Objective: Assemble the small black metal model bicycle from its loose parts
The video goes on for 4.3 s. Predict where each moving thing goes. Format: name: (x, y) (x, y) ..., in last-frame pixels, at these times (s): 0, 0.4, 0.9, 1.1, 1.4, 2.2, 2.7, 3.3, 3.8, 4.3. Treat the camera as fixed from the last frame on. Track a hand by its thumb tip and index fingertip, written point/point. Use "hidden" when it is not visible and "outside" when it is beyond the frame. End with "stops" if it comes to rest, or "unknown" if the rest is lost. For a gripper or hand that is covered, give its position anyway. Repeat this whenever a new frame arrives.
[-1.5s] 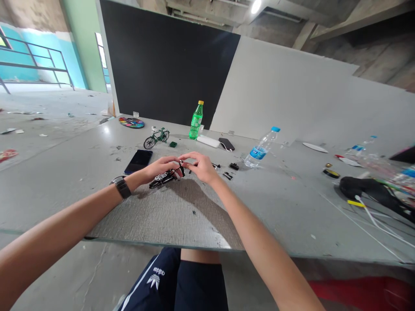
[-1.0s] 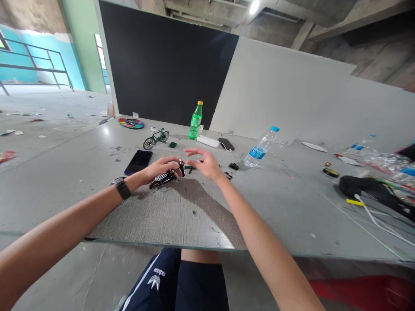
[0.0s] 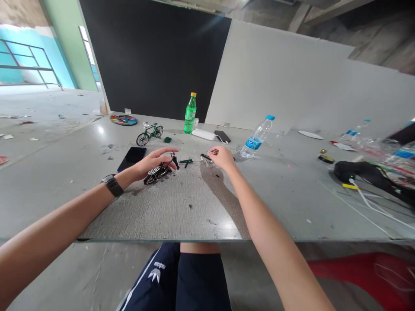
right hand: (209, 154)/(209, 154) (207, 162)/(207, 161) (207, 153)/(207, 160) (209, 153)/(208, 160) (217, 148)/(215, 155) (206, 148)/(204, 158) (231, 155)/(232, 161) (225, 161)/(227, 164) (230, 158)/(229, 156) (228, 158)/(228, 155)

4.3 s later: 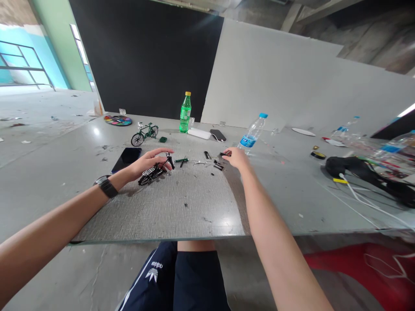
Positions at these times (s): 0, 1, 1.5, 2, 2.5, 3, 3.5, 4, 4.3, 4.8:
right hand: (223, 156)/(223, 153) (221, 159)/(223, 160) (226, 161)/(223, 160) (225, 163)/(221, 161) (225, 163)/(221, 162) (198, 153)/(195, 153) (174, 156)/(172, 156) (173, 157)/(169, 156) (172, 157)/(170, 156) (171, 155)/(169, 162)

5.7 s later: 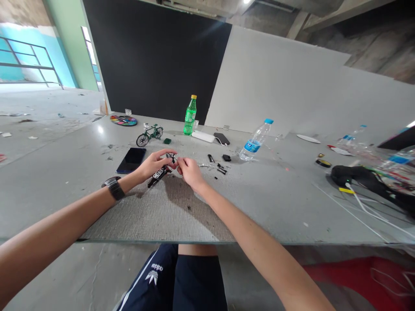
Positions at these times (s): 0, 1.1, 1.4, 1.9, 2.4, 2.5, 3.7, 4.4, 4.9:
right hand: (177, 157)/(176, 167) (177, 159)/(177, 162) (177, 161)/(178, 161) (178, 159)/(178, 161) (180, 163)/(176, 162) (179, 163)/(175, 162) (178, 161)/(178, 160) (179, 160)/(180, 160) (179, 156)/(178, 165)

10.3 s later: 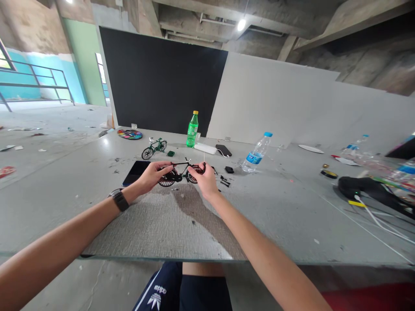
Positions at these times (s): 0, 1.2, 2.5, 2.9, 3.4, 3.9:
small screwdriver: (204, 163) (201, 174) (205, 175) (205, 176) hidden hidden
left hand: (174, 167)/(176, 168) (169, 167)/(171, 171) (171, 167)/(172, 170) (171, 167)/(172, 170) (166, 164)/(168, 166) (165, 164)/(166, 166)
right hand: (189, 167)/(201, 170) (204, 174)/(202, 175) (210, 173)/(207, 174) (209, 173)/(206, 173) (208, 172)/(203, 171) (219, 171)/(217, 171)

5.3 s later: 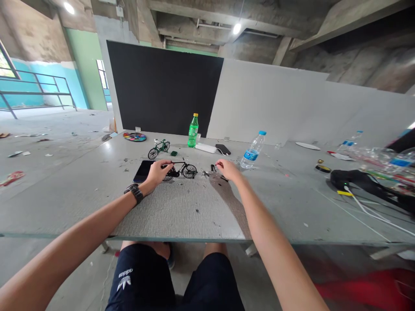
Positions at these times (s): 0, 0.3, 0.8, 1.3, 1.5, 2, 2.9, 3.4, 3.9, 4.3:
small screwdriver: hidden hidden hidden hidden hidden hidden hidden hidden (202, 168) (218, 157)
left hand: (172, 164)/(173, 166) (172, 164)/(173, 166) (173, 165)/(174, 166) (173, 165)/(175, 166) (173, 165)/(175, 166) (173, 166)/(172, 160) (173, 165)/(171, 157) (168, 161)/(168, 158) (165, 161)/(165, 157) (167, 165)/(164, 159)
right hand: (218, 165)/(215, 165) (196, 159)/(194, 160) (173, 158)/(168, 155) (175, 161)/(169, 158) (175, 162)/(168, 158) (178, 162)/(169, 160) (181, 160)/(174, 155) (202, 167)/(200, 165) (202, 171)/(202, 168) (218, 161)/(216, 162)

